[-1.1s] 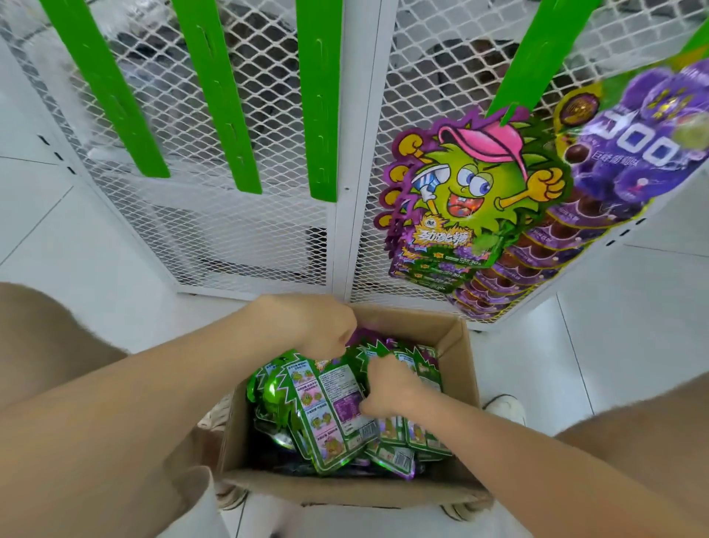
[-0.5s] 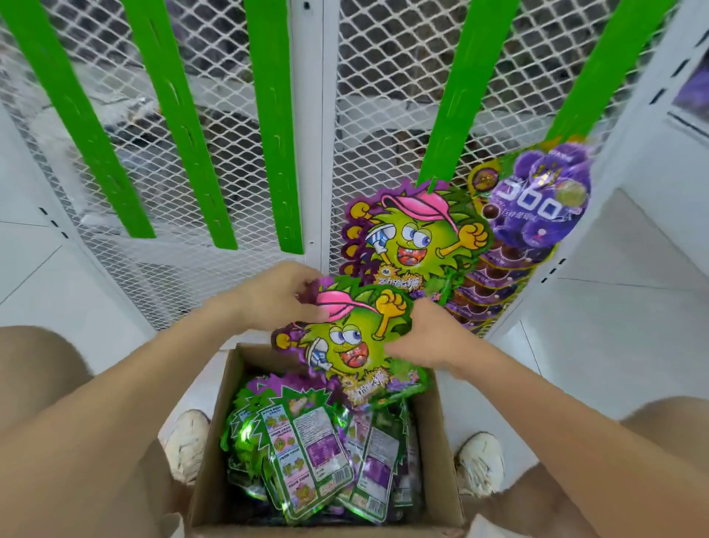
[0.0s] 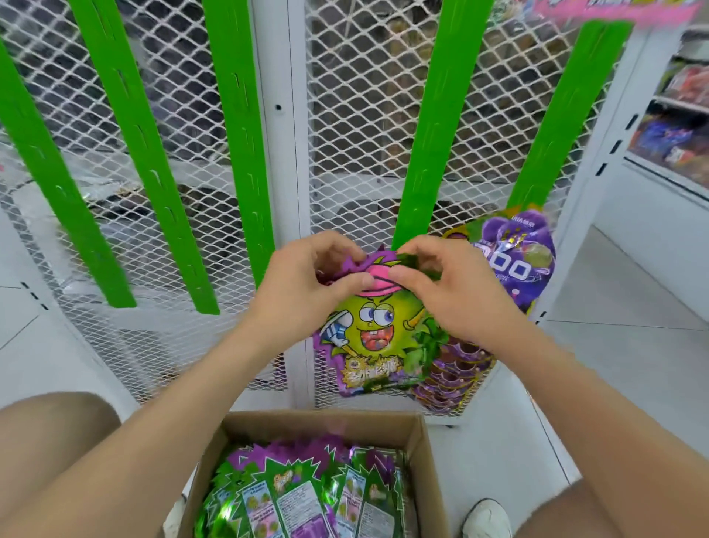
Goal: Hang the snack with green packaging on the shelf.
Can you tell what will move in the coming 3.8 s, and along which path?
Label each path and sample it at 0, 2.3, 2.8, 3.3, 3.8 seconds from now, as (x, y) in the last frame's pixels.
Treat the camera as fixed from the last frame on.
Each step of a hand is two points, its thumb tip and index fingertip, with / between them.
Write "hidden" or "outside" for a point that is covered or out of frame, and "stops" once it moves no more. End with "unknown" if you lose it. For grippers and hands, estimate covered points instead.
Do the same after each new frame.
green cartoon candy packet: (374, 327) (398, 270) stops
green cartoon candy packet: hidden (388, 497) (362, 443) (370, 320) (433, 244)
left hand: (375, 281)/(365, 261) (311, 442)/(301, 447) (326, 434)/(334, 381) (373, 272)/(367, 271) (438, 185)/(432, 184)
right hand: (388, 269)/(391, 265) (391, 496)/(391, 449) (387, 419)/(358, 395) (405, 281)/(399, 272) (459, 158)/(457, 167)

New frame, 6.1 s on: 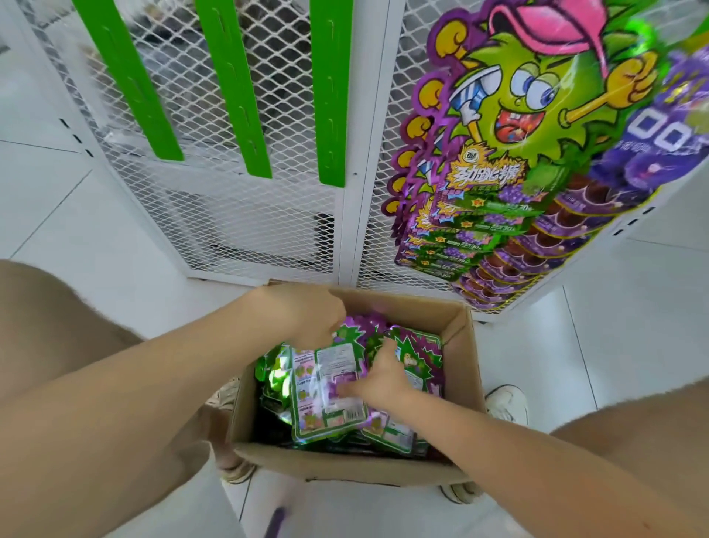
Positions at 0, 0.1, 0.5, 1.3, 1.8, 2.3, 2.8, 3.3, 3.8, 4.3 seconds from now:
green cartoon candy packet: (329, 383) (346, 358) (372, 309) (521, 97) (573, 40) (559, 62) (554, 58) stops
green cartoon candy packet: hidden hidden hidden hidden hidden hidden hidden (389, 378) (391, 362) (400, 296)
right hand: (331, 388)/(388, 340) (347, 365)/(383, 335) (367, 366)/(361, 323) outside outside outside (481, 179)/(476, 181) (359, 387)/(394, 353) (401, 364)/(407, 320) (426, 295)/(436, 270)

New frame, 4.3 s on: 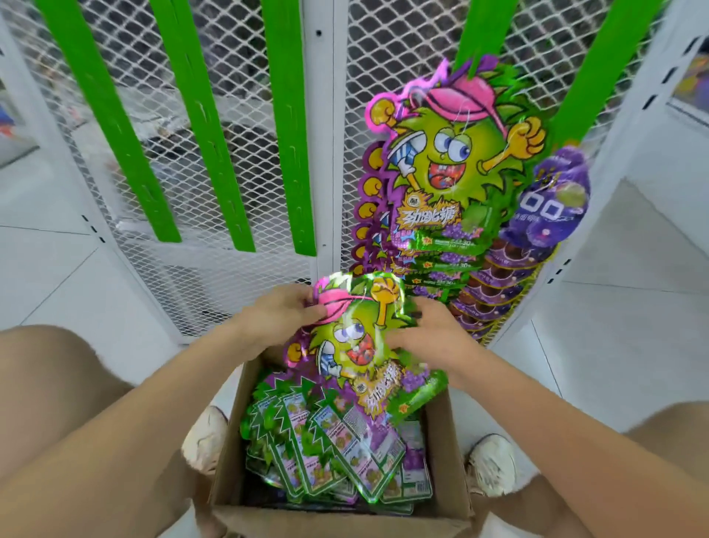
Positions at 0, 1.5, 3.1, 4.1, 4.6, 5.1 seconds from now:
green cartoon candy packet: (363, 346) (484, 120) (474, 109) (462, 125) stops
green cartoon candy packet: hidden hidden hidden hidden (358, 424) (357, 383)
left hand: (327, 310)/(327, 315) outside outside/(505, 6) (368, 256)/(379, 248) unknown
right hand: (383, 344)/(394, 322) outside outside (383, 292)/(390, 295) (315, 472)/(333, 386) (341, 372)/(342, 369)

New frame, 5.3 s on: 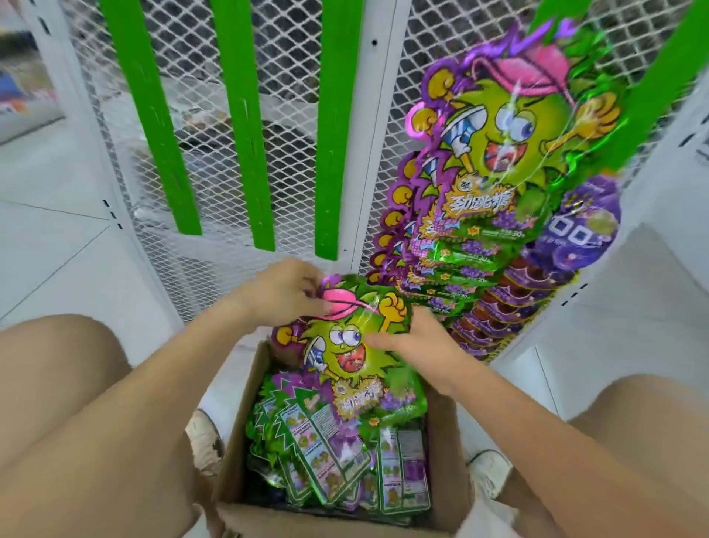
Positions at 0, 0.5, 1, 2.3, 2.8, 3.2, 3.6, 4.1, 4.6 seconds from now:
green cartoon candy packet: (352, 353) (420, 260) (544, 89) (503, 187) stops
green cartoon candy packet: hidden hidden hidden hidden (338, 442) (353, 388) (384, 329) (432, 212) (543, 43)
left hand: (332, 313)/(318, 306) (441, 201)/(434, 193) outside (382, 321)/(385, 322) unknown
right hand: (368, 341)/(374, 334) (469, 203)/(476, 176) outside (406, 359)/(428, 358) (293, 494)/(325, 414) (353, 391)/(364, 398) (403, 342)/(403, 328) (531, 149)/(527, 136) outside

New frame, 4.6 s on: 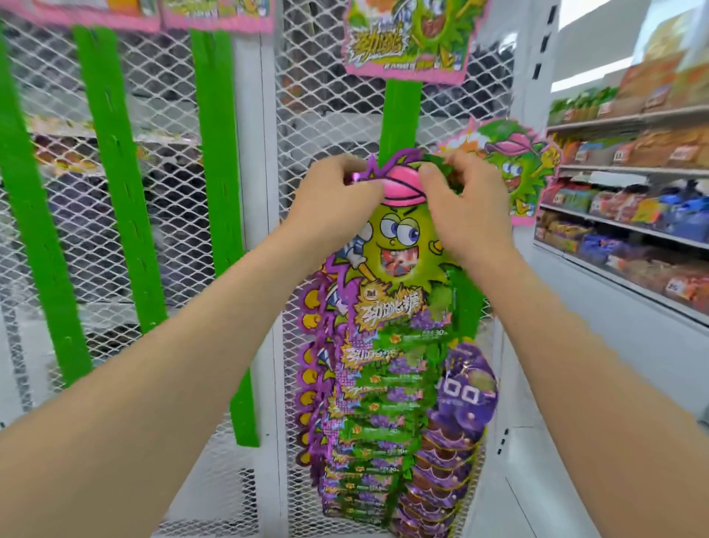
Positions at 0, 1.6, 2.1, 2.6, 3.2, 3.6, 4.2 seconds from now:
green cartoon candy packet: (397, 250) (387, 335) stops
green cartoon candy packet: hidden hidden outside outside (310, 480) (371, 314) (410, 227)
left hand: (384, 190)/(387, 175) outside unknown
right hand: (426, 162)/(424, 182) outside outside outside (351, 458)/(349, 413) (404, 249)/(416, 276) (430, 107)/(445, 155)

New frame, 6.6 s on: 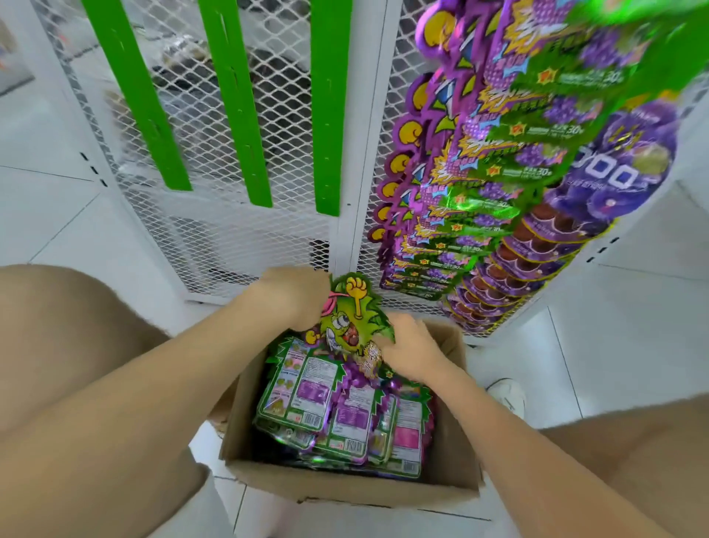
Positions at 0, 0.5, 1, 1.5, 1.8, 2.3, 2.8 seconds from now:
green cartoon candy packet: (349, 327) (404, 271) outside outside outside outside outside
left hand: (309, 298)/(307, 291) (371, 216)/(385, 212) outside unknown
right hand: (378, 339)/(379, 343) (455, 245)/(464, 243) outside unknown

